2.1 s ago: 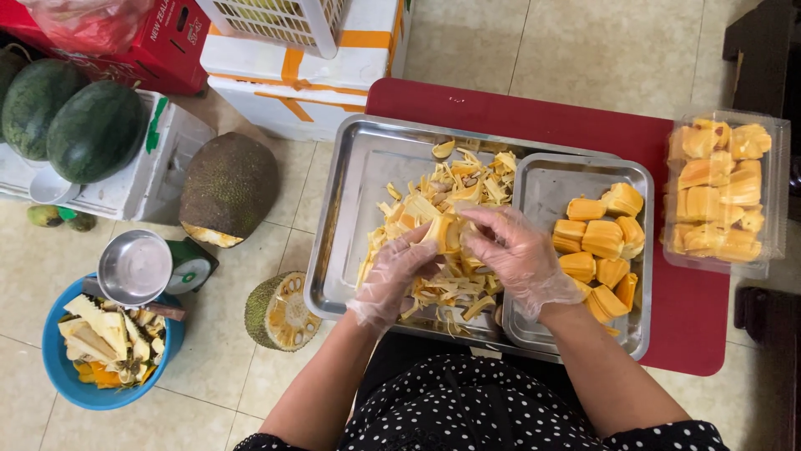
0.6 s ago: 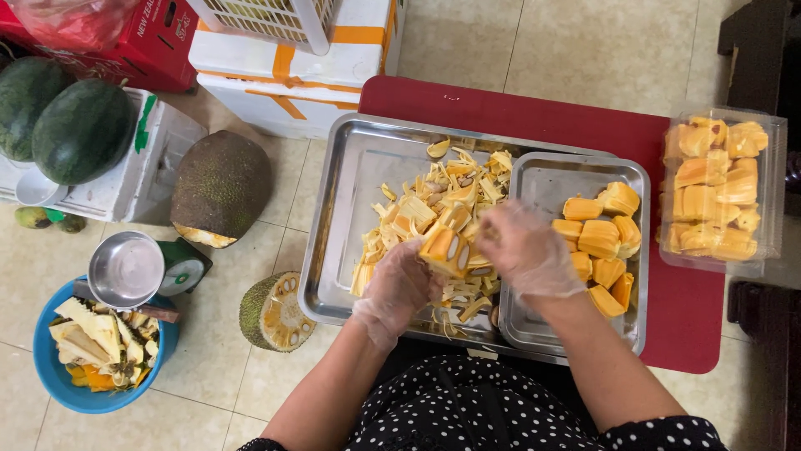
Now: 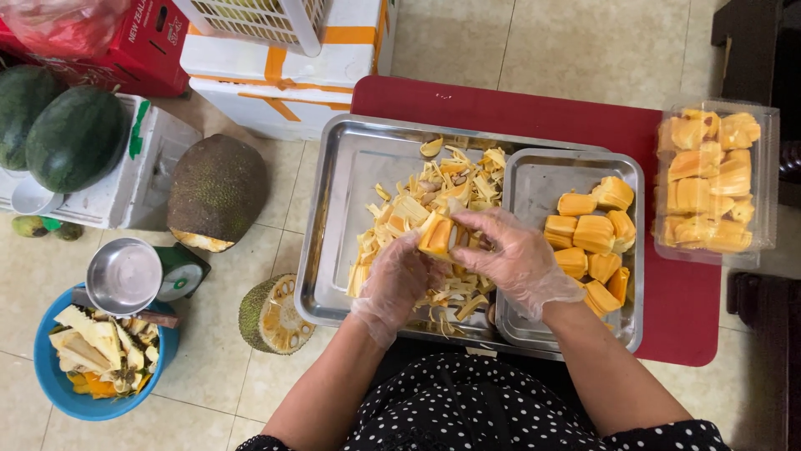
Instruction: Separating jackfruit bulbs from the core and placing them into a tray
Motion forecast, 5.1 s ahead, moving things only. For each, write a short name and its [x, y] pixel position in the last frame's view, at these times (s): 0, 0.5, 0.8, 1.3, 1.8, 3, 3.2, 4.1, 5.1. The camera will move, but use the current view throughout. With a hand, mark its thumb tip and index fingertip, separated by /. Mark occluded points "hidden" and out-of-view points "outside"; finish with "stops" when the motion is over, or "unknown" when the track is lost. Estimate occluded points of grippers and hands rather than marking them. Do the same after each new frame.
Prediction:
yellow jackfruit chunk with seeds: [441, 237] [446, 239] [447, 239] [441, 246] [441, 248] [441, 248] [443, 254] [448, 267] [443, 260]
left hand: [423, 218]/[429, 224] [433, 233]/[438, 242] [428, 236]/[436, 243] [446, 245]/[440, 241] [450, 243]/[449, 243] [443, 235]/[439, 239] [443, 236]/[439, 241] [455, 245]/[453, 252] [444, 250]/[442, 258]
right hand: [451, 250]/[458, 210] [454, 255]/[461, 221] [456, 252]/[463, 222] [441, 259]/[449, 234] [442, 264]/[452, 237] [469, 257]/[456, 222] [460, 248]/[455, 244] [470, 252]/[468, 251] [441, 256]/[460, 249]

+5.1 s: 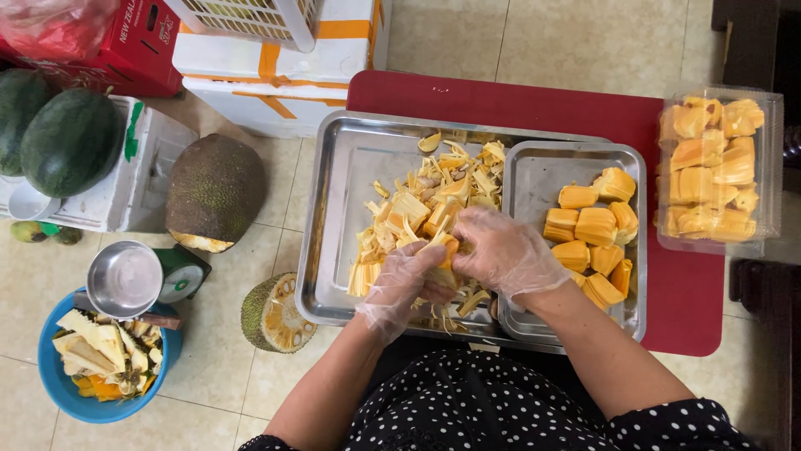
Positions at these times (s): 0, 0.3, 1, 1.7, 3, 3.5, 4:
left hand: [444, 247]/[443, 254] [442, 248]/[440, 257] [443, 244]/[444, 251] [431, 232]/[435, 243] [449, 246]/[448, 255] [450, 243]/[449, 255] [431, 226]/[430, 237]
right hand: [440, 253]/[461, 246] [440, 249]/[464, 251] [442, 241]/[466, 247] [464, 224]/[472, 226] [459, 254]/[460, 249] [463, 246]/[461, 255] [477, 219]/[478, 221]

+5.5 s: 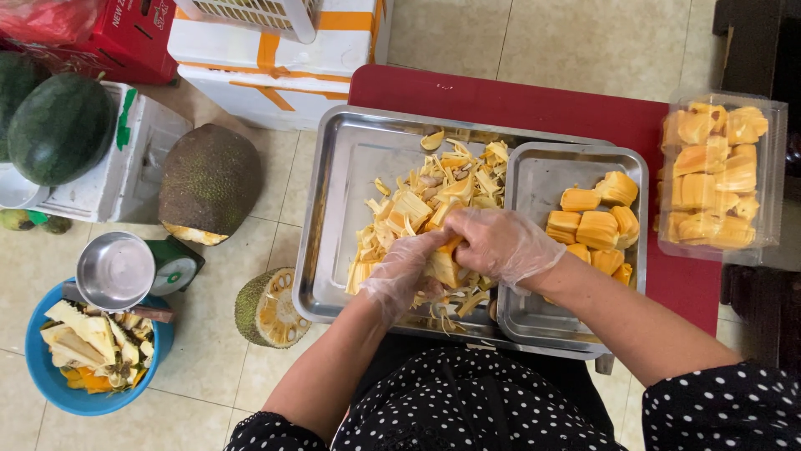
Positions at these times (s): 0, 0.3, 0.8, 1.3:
left hand: [463, 227]/[456, 245] [449, 228]/[450, 239] [456, 233]/[453, 240] [448, 244]/[452, 256]
right hand: [455, 247]/[456, 236] [459, 239]/[458, 214] [454, 239]/[470, 237] [482, 221]/[483, 244]

